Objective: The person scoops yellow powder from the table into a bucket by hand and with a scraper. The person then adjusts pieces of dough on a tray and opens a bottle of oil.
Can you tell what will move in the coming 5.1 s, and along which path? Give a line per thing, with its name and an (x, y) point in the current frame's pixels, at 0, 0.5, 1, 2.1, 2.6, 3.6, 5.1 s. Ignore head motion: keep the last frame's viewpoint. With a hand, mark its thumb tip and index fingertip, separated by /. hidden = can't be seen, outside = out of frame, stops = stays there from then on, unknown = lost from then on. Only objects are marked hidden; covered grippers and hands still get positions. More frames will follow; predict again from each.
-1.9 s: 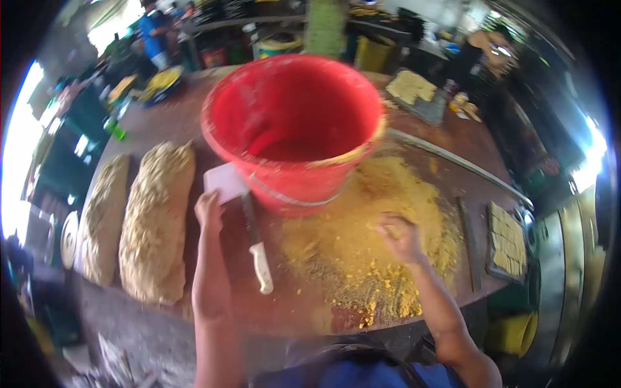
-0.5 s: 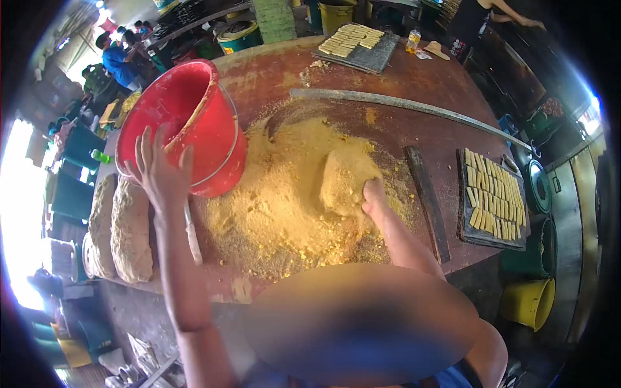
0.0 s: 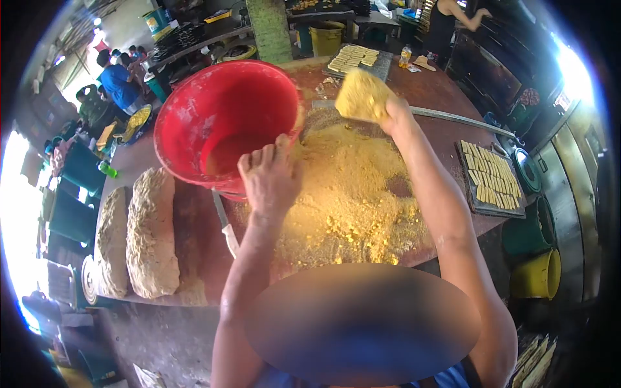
red plastic bucket: (229, 128) (225, 131) (219, 134) (272, 153) (253, 154) (259, 149) (252, 153)
white plastic dough scraper: (363, 97) (269, 92) (365, 117) (335, 129) (407, 203) (387, 143) (394, 132)
left hand: (298, 158)/(284, 138) (235, 144)/(215, 131) (184, 147)/(180, 147) (267, 124)/(256, 108) (218, 118)/(210, 106) (220, 118)/(204, 105) (204, 127)/(196, 112)
right hand: (377, 95)/(367, 85) (269, 89)/(276, 76) (375, 110)/(372, 107) (341, 127)/(345, 126) (413, 199)/(412, 196) (397, 134)/(400, 126) (403, 124)/(401, 118)

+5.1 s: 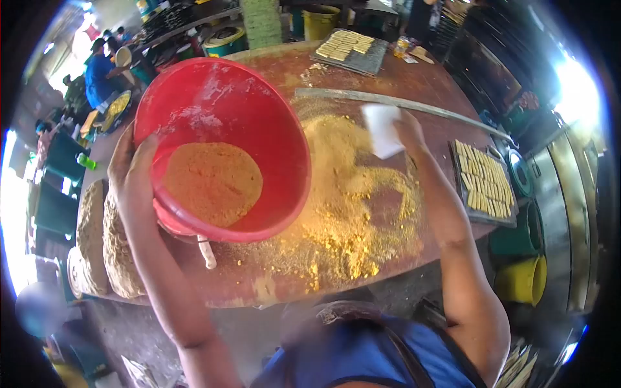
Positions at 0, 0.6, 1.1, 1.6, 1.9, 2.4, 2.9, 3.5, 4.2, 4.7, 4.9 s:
red plastic bucket: (222, 149) (241, 128) (237, 155) (222, 168) (237, 151) (234, 148) (210, 173) (234, 140) (230, 169) (222, 157) (224, 155)
white plastic dough scraper: (383, 130) (328, 138) (342, 119) (405, 173) (359, 171) (351, 152) (367, 159) (333, 195) (307, 132) (409, 168) (374, 140)
left hand: (149, 137)/(144, 117) (179, 127)/(163, 111) (171, 138)/(161, 117) (155, 144)/(151, 125) (158, 137)/(150, 119) (160, 134)/(153, 119) (140, 143)/(136, 124) (160, 127)/(150, 116) (174, 133)/(168, 116) (129, 145)/(130, 131) (132, 151)/(130, 142)
right hand: (394, 121)/(393, 114) (339, 135)/(334, 133) (357, 112)/(352, 107) (416, 166)/(418, 157) (371, 174)/(370, 171) (362, 146)/(359, 138) (382, 153)/(389, 145) (345, 187)/(342, 183) (324, 131)/(334, 121) (420, 163)/(422, 160) (382, 133)/(380, 130)

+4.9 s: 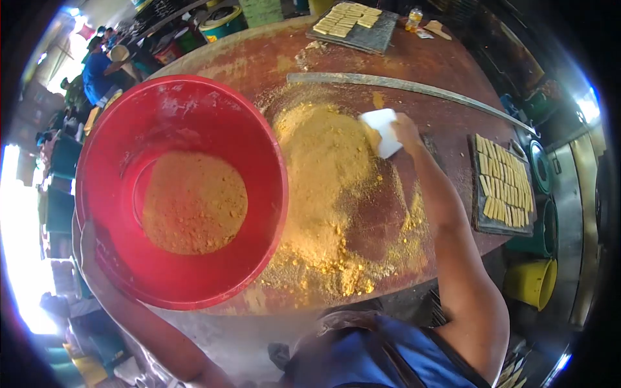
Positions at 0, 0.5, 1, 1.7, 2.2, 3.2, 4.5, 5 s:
red plastic bucket: (182, 192) (183, 193) (162, 234) (168, 202) (169, 202) (143, 234) (157, 246) (147, 221)
white plastic dough scraper: (380, 133) (327, 156) (221, 155) (365, 105) (301, 147) (379, 155) (283, 143) (392, 276)
left hand: (86, 221)/(87, 201) (92, 218)/(91, 198) (94, 221)/(90, 197) (88, 251)/(81, 239) (89, 249)/(79, 238) (87, 245)/(79, 229) (96, 234)/(84, 216) (79, 229)/(75, 214)
right hand: (389, 125)/(388, 122) (343, 152)/(335, 144) (250, 143)/(257, 117) (374, 95)/(373, 91) (312, 141)/(306, 142) (397, 145)/(398, 129) (301, 134)/(317, 114) (401, 281)/(404, 274)

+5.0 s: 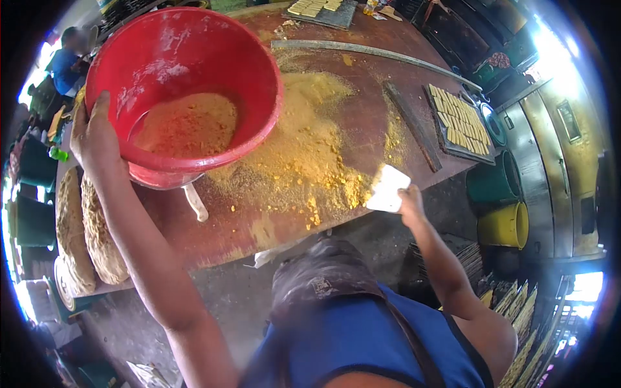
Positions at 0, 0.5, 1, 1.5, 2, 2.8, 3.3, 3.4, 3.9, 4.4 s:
red plastic bucket: (184, 95) (214, 61) (207, 66) (191, 71) (236, 36) (188, 70) (220, 39) (214, 47) (224, 40) (184, 74)
white plastic dough scraper: (387, 188) (309, 132) (291, 28) (381, 94) (289, 87) (227, 35) (326, 68) (312, 62) (265, 101) (310, 40)
left hand: (103, 90)/(92, 92) (105, 99)/(91, 108) (134, 67)/(124, 63) (97, 94)/(86, 93) (103, 100)/(92, 106) (118, 88)/(100, 84) (95, 128)/(75, 132) (93, 142)/(72, 147) (94, 130)/(75, 130) (101, 125)/(80, 121)
right hand: (397, 190)/(397, 184) (316, 131)/(317, 121) (299, 36)/(305, 22) (390, 90)/(390, 88) (299, 90)/(293, 88) (253, 24)/(254, 10) (335, 57)/(332, 54) (322, 54)/(319, 52) (277, 98)/(273, 98) (326, 32)/(319, 30)

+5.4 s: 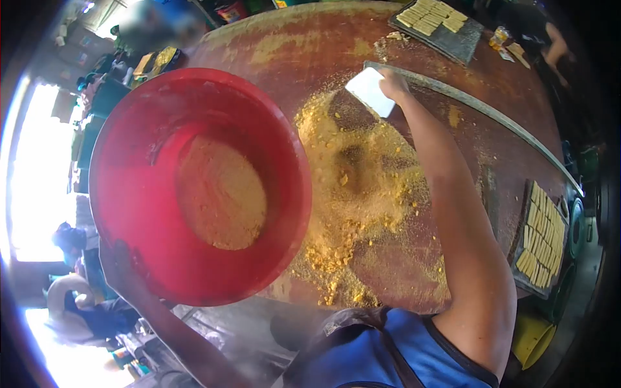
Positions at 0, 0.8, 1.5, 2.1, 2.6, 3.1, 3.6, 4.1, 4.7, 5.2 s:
red plastic bucket: (200, 186) (190, 189) (194, 137) (236, 64) (233, 57) stops
white plastic dough scraper: (371, 91) (410, 128) (386, 223) (428, 215) (421, 256) (330, 315) (323, 217) (311, 194) (303, 145) (292, 143)
long knife with white handle: (192, 297) (192, 297) (192, 297) (192, 297) (192, 297) (201, 241) (196, 194) (205, 187) stops
left hand: (119, 243)/(105, 235) (115, 229)/(111, 217) (116, 131)/(116, 128) (185, 81)/(188, 77) (215, 204)/(215, 193) (235, 259)/(235, 247) (210, 233)/(208, 222) stops
right hand: (381, 81)/(377, 75) (422, 130)/(420, 118) (400, 230)/(404, 223) (439, 227)/(446, 212) (426, 274)/(426, 268) (344, 334)/(344, 327) (333, 216)/(330, 207) (332, 217)/(332, 203) (315, 152)/(314, 149) (302, 146)/(300, 141)

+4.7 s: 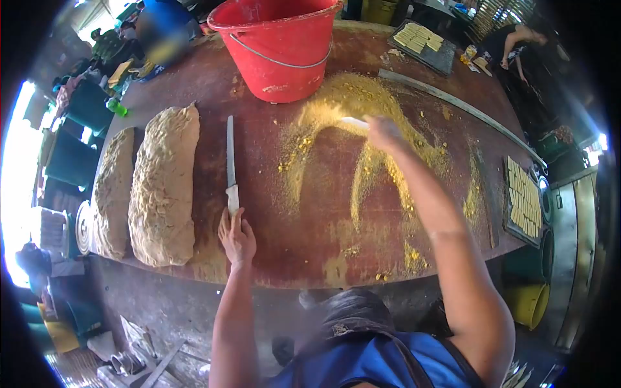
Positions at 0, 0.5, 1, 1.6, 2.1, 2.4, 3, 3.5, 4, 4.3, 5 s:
white plastic dough scraper: (355, 123) (340, 123) (363, 141) (409, 235) (458, 163) (478, 232) (457, 169) (416, 166) (437, 151) (463, 172) (497, 186)
left hand: (243, 224)/(240, 210) (241, 222)/(239, 209) (241, 221)/(239, 208) (242, 223)/(240, 209) (240, 222)/(239, 211) (240, 219)/(236, 208) (239, 222)/(237, 211) (237, 221)/(235, 211) (239, 224)/(237, 214) (304, 206)/(299, 192) (496, 198)/(493, 203)
right hand: (368, 128)/(364, 127) (351, 125)/(346, 123) (381, 152)/(376, 151) (421, 244)/(414, 235) (473, 164)/(467, 158) (484, 236)/(481, 229) (476, 171)/(467, 165) (429, 163)/(421, 159) (450, 157)/(445, 149) (477, 186)/(476, 182) (536, 255)/(536, 252)

